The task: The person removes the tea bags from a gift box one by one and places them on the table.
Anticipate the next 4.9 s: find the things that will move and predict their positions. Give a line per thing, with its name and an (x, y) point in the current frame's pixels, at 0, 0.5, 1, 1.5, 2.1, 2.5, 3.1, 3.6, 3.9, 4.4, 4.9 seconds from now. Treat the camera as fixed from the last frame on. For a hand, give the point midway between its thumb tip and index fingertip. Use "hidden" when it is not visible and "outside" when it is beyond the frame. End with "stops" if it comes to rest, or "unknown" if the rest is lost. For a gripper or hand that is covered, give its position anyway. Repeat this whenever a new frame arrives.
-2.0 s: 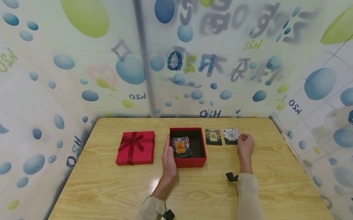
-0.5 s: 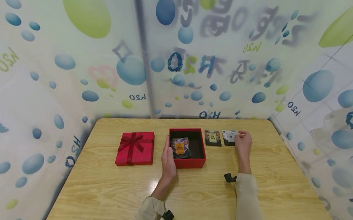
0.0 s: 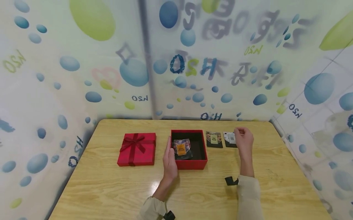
right hand: (233, 129) (216, 128) (206, 128) (191, 134) (181, 138) (181, 142) (182, 144) (182, 143) (180, 145) (177, 148) (177, 147)

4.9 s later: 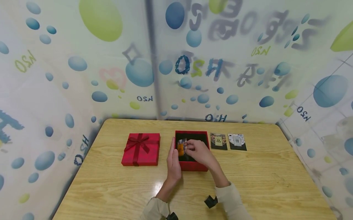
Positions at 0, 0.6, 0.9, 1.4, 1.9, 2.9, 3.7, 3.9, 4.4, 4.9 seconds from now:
tea bag with orange label: (181, 150) (184, 144) (186, 143) (189, 140) (194, 137) (203, 132) (220, 130) (224, 129) (234, 128) (242, 129)
right hand: (181, 148) (186, 142) (189, 138) (193, 135) (197, 133) (208, 133) (224, 131) (230, 130) (239, 130) (246, 132)

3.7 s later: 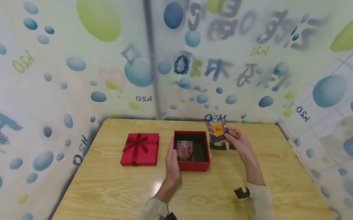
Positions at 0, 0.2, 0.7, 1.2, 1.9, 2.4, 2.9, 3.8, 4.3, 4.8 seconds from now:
tea bag with orange label: (218, 130) (223, 129) (233, 129) (241, 130) (250, 133) (256, 139) (256, 141) stops
right hand: (223, 131) (229, 130) (238, 130) (245, 132) (253, 137) (261, 144) (261, 145) (258, 139) (248, 136) (227, 132)

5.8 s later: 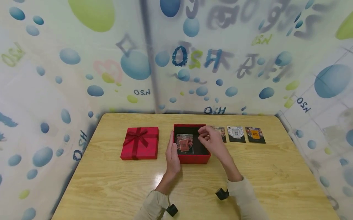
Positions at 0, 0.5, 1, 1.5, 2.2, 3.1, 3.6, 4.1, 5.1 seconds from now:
tea bag with red label: (185, 144) (185, 144) (183, 144) (183, 144) (183, 144) (187, 141) (196, 140) (202, 140) (211, 142)
right hand: (195, 136) (184, 141) (183, 141) (184, 142) (182, 141) (189, 134) (200, 133) (206, 132) (213, 135)

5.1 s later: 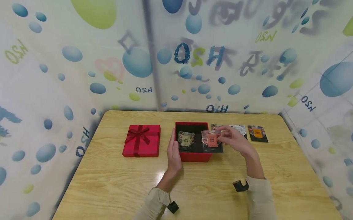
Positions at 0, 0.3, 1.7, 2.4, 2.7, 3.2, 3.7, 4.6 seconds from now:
tea bag with red label: (212, 141) (217, 140) (223, 151) stops
right hand: (215, 134) (221, 134) (226, 144) (224, 132) (213, 129) (202, 132) (189, 138) (184, 139)

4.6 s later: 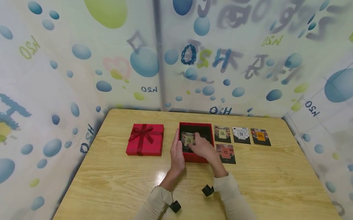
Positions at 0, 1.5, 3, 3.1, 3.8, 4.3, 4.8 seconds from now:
tea bag with pale green label: (188, 141) (188, 141) (186, 140) (186, 139) (190, 136) (201, 135) (214, 134)
right hand: (188, 140) (188, 136) (186, 140) (187, 139) (193, 134) (206, 132) (219, 132)

